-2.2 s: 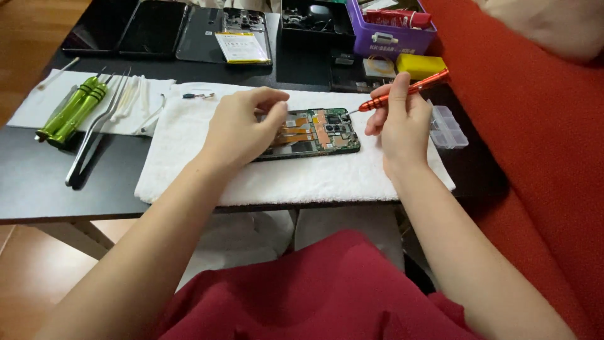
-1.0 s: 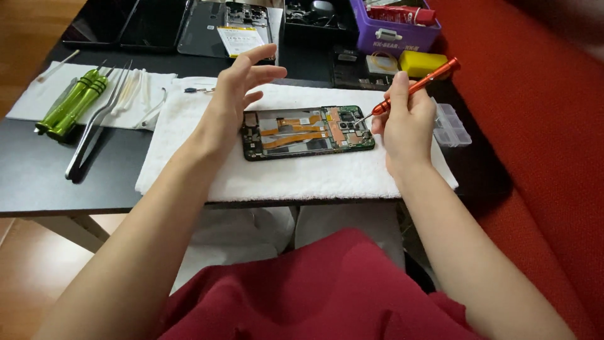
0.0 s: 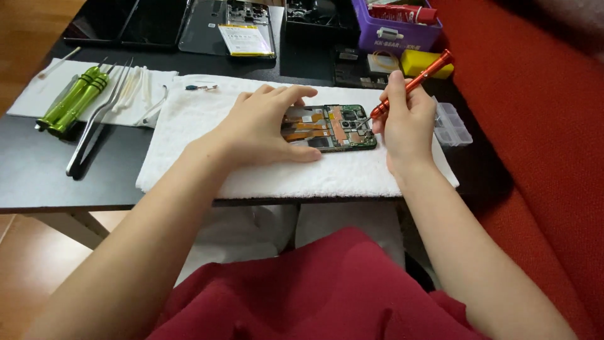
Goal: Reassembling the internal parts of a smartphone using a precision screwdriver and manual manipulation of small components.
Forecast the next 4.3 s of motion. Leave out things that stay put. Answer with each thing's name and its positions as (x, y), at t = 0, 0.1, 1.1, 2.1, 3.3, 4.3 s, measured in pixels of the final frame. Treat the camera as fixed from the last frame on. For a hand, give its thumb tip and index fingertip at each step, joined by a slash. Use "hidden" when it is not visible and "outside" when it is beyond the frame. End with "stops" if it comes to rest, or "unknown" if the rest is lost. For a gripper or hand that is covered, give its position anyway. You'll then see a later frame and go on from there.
red precision screwdriver: (410, 87) (409, 88) (406, 89) (397, 94) (410, 88) (417, 118)
opened smartphone with exposed circuit board: (311, 130) (312, 129) (320, 125) (325, 131) stops
left hand: (317, 161)/(314, 93) (314, 161)/(317, 90) (330, 149)/(319, 100) (332, 108)/(328, 96) (348, 120)/(333, 103) (347, 122)/(338, 103)
right hand: (396, 70)/(383, 98) (397, 72)/(383, 99) (382, 79)/(379, 93) (371, 87)/(372, 90) (392, 79)/(389, 93) (373, 113)/(378, 114)

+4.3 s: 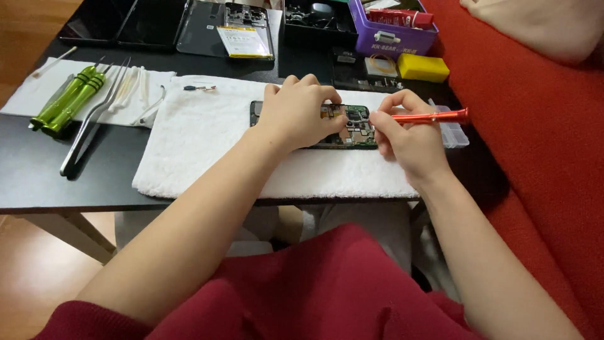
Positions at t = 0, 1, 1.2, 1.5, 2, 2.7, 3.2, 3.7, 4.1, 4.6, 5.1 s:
red precision screwdriver: (415, 118) (414, 134) (413, 136) (414, 138) (420, 133) (419, 131) (418, 135) (427, 128) (425, 123) (420, 126) (418, 127)
left hand: (346, 122)/(337, 104) (345, 122)/(342, 106) (345, 122)/(343, 107) (344, 123)/(348, 109) (344, 121)/(354, 109) (344, 126)/(357, 120) stops
right hand: (372, 113)/(377, 114) (370, 121)/(373, 123) (371, 122)/(374, 125) (370, 122)/(374, 124) (379, 119)/(385, 122) (381, 120)/(384, 123) (380, 115)/(382, 119) (390, 109)/(396, 116) (395, 95)/(393, 120) (389, 95)/(386, 117) (389, 96)/(384, 116)

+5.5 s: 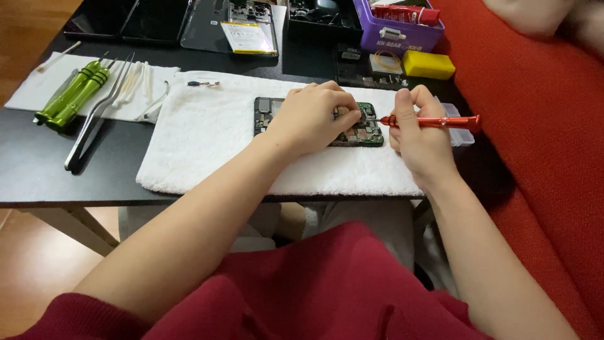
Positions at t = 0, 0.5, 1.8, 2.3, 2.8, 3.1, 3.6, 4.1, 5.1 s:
black multi-lens camera module: (361, 114) (358, 106) (339, 70) (338, 59) hidden hidden hidden hidden hidden
left hand: (357, 118)/(356, 115) (355, 107)/(358, 108) (332, 57)/(335, 64) (331, 48)/(334, 53) (349, 63)/(353, 55) (348, 65)/(350, 53) (355, 62)/(346, 55) (351, 65)/(347, 59) (323, 56)/(356, 50)
right hand: (403, 87)/(396, 111) (413, 83)/(401, 110) (408, 86)/(410, 114) (410, 85)/(411, 112) (410, 86)/(412, 112) (409, 87)/(415, 113) (406, 90)/(410, 114) (406, 91)/(410, 115) (399, 92)/(404, 109)

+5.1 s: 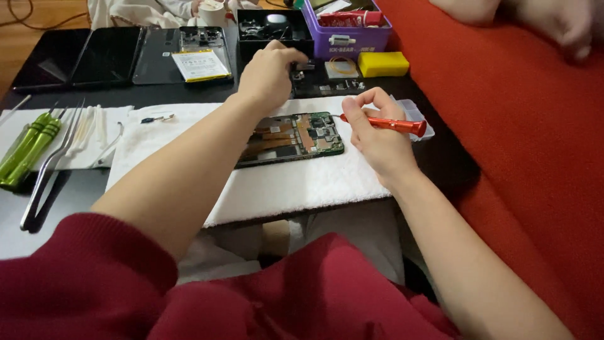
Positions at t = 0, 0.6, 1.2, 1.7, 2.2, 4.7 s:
red precision screwdriver: (380, 123) (384, 100) (379, 96) (377, 102) (380, 100) (345, 59)
opened smartphone with exposed circuit board: (286, 139) (297, 136) (299, 136) (299, 136) (298, 136) (278, 143)
left hand: (275, 72)/(307, 61) (296, 118)/(300, 109) (296, 118)/(303, 116) (299, 121)/(310, 116) (299, 115)/(310, 109) (36, 132)/(88, 115)
right hand: (346, 99)/(354, 114) (358, 90)/(353, 108) (362, 91)/(352, 111) (363, 93)/(352, 113) (364, 92)/(352, 110) (319, 51)/(301, 39)

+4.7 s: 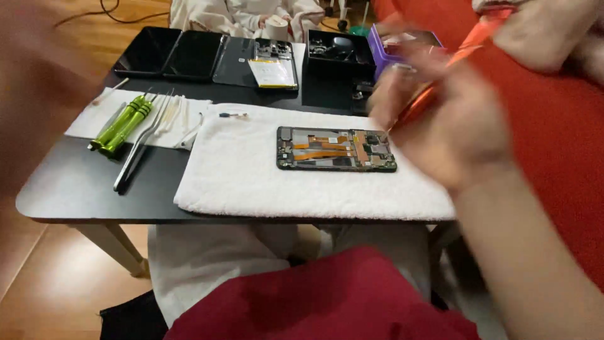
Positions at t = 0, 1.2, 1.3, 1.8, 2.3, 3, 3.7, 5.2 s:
red precision screwdriver: (436, 83) (424, 114) (423, 113) (419, 102) (390, 91) (395, 95) (433, 111) (420, 116)
left hand: (162, 105)/(197, 98) (371, 125)/(368, 104) (370, 126)/(368, 101) (315, 115)/(311, 84) (310, 123)/(307, 114) (310, 124)/(307, 116) (338, 174)/(322, 116) (327, 165)/(325, 159)
right hand: (413, 73)/(397, 60) (372, 121)/(384, 106) (373, 120)/(384, 105) (388, 93)/(396, 89) (377, 86)/(379, 84) (383, 91)/(380, 89) (402, 109)/(389, 105) (389, 118)/(399, 129)

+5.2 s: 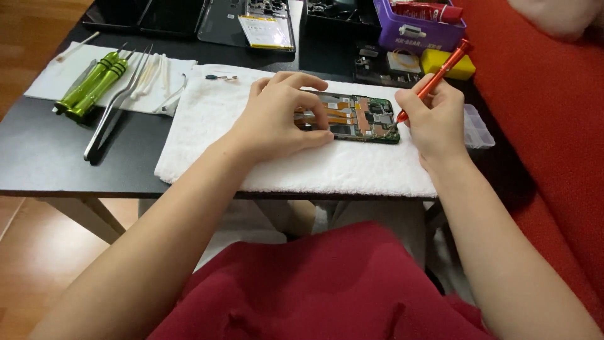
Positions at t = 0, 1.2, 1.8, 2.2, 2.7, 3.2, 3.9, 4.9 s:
red precision screwdriver: (430, 85) (432, 86) (430, 86) (431, 86) (432, 85) (443, 85) stops
opened smartphone with exposed circuit board: (337, 117) (338, 117) (338, 117) (339, 118) (324, 113) stops
left hand: (328, 138)/(325, 130) (327, 136)/(322, 132) (327, 135)/(322, 132) (331, 136)/(326, 130) (383, 142)/(380, 138) (380, 137)/(382, 141) (378, 128)/(386, 124) (386, 141)/(388, 122)
right hand: (396, 87)/(407, 99) (402, 89)/(408, 102) (403, 85)/(406, 104) (401, 85)/(404, 103) (402, 86)/(406, 103) (415, 86)/(418, 99) (417, 86)/(417, 98) (410, 90)/(412, 100)

